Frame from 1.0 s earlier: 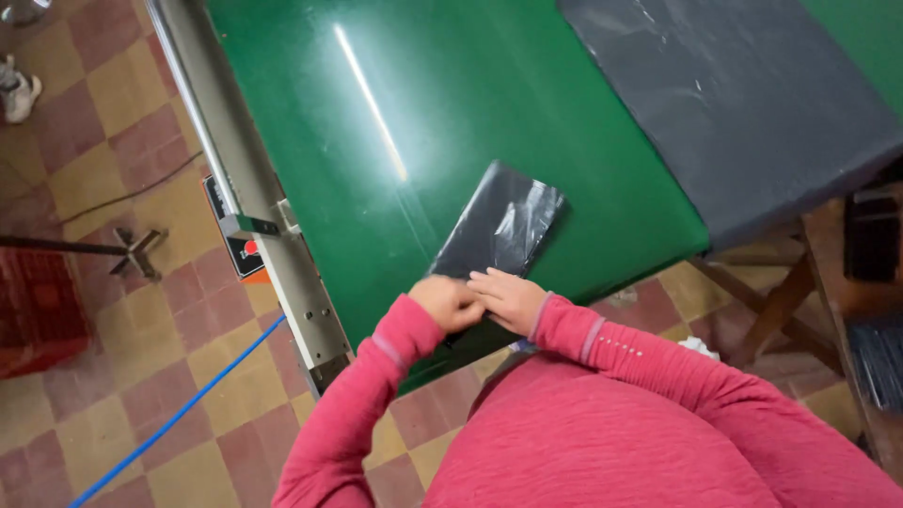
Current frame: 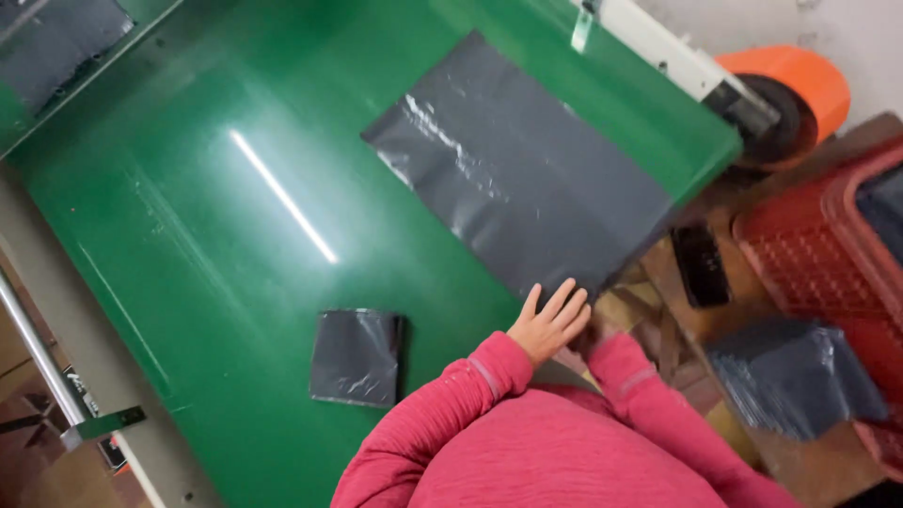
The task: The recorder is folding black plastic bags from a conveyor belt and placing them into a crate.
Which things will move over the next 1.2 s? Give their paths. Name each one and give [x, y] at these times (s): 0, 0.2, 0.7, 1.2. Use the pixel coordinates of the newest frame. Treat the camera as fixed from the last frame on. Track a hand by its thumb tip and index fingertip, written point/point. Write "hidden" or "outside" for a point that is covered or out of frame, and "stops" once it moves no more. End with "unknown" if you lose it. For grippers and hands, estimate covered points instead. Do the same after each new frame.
large black plastic bag: [522, 176] [520, 192] [471, 122] [465, 121]
left hand: [569, 327]/[587, 306] [553, 324]/[572, 297] [392, 131]/[387, 132] [442, 135]/[412, 119]
right hand: [591, 289]/[580, 281] [624, 257]/[618, 242] [505, 80]/[516, 68] [475, 69]/[470, 66]

